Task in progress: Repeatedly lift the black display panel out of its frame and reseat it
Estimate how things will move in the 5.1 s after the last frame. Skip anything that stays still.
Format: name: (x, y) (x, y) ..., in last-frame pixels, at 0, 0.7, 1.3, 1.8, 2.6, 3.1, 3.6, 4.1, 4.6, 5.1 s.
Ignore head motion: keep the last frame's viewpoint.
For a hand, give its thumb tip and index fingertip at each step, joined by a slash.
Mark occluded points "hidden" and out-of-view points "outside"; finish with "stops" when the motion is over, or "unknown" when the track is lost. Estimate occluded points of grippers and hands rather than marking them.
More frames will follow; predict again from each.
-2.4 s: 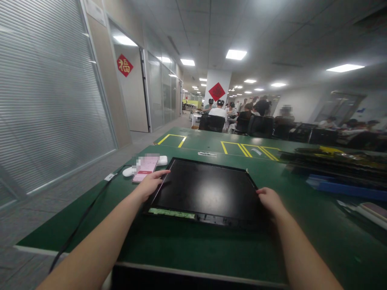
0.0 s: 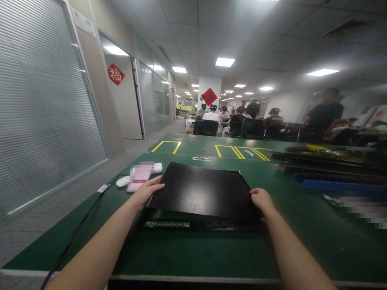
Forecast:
black display panel: (204, 191) (205, 185) (206, 178) (228, 180) (279, 174) (278, 178) (273, 177) (266, 177) stops
left hand: (167, 186)/(166, 176) (166, 182)/(166, 169) (157, 176)/(159, 166) (166, 181)/(165, 176) (168, 193)/(170, 188) (169, 195)/(172, 190) stops
right hand: (253, 197)/(249, 194) (249, 187)/(248, 188) (256, 177)/(252, 175) (269, 182)/(271, 181) (284, 184)/(293, 184) (282, 184)/(291, 186) (275, 185)/(281, 186) (271, 187)/(277, 188) (272, 193)/(277, 190) (273, 192)/(276, 187)

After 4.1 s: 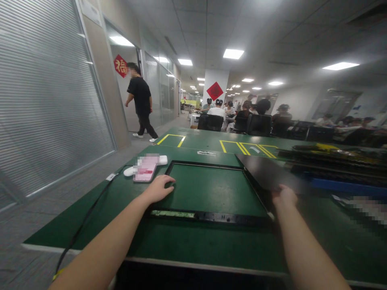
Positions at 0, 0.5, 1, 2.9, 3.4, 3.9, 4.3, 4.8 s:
black display panel: (272, 174) (270, 176) (272, 176) (229, 172) (217, 174) (202, 175) (203, 177) (207, 181)
left hand: (175, 188)/(177, 184) (173, 188)/(177, 184) (173, 188)/(177, 184) (169, 169)/(169, 166) (165, 169)/(169, 164) (158, 167)/(163, 160) (161, 169)/(165, 162) (170, 177)/(169, 169)

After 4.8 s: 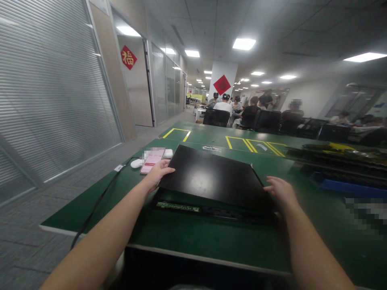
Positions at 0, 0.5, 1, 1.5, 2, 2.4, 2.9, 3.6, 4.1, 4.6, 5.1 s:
right hand: (268, 182)/(265, 179) (268, 182)/(266, 179) (267, 183)/(265, 180) (266, 183)/(264, 181) (266, 184)/(263, 182) (266, 185)/(263, 183) stops

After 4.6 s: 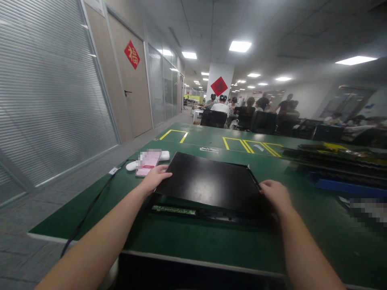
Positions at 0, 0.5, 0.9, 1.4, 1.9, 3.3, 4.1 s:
left hand: (174, 175)/(173, 168) (173, 172)/(174, 167) (173, 174)/(171, 168) (175, 173)/(172, 168) (173, 177)/(171, 176) (174, 181)/(170, 178) (175, 183)/(173, 175)

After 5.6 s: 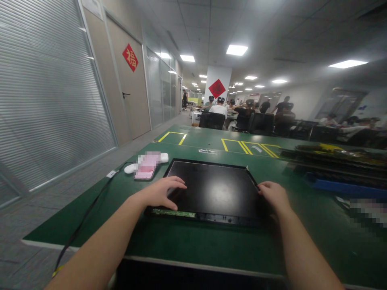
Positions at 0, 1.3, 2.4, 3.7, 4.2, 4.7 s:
left hand: (177, 211)/(187, 191) (178, 212)/(189, 199) (176, 211)/(184, 207) (161, 183)/(169, 180) stops

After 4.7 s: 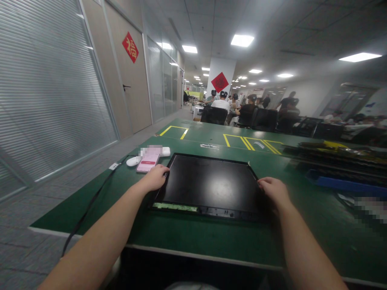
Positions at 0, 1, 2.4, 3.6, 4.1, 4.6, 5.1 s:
black display panel: (210, 182) (211, 181) (210, 176) (211, 179) (211, 178) (213, 173) (212, 169)
left hand: (163, 176)/(170, 171) (166, 174)/(172, 162) (169, 167)/(168, 158) (174, 170)/(173, 168) (176, 172)/(173, 169) (177, 165)/(174, 160) (165, 155)/(164, 153)
right hand: (261, 182)/(258, 183) (257, 186)/(255, 183) (257, 185)/(255, 183) (257, 186)/(255, 182) (256, 186)/(255, 182) (258, 179)/(258, 181) (263, 171)/(258, 170)

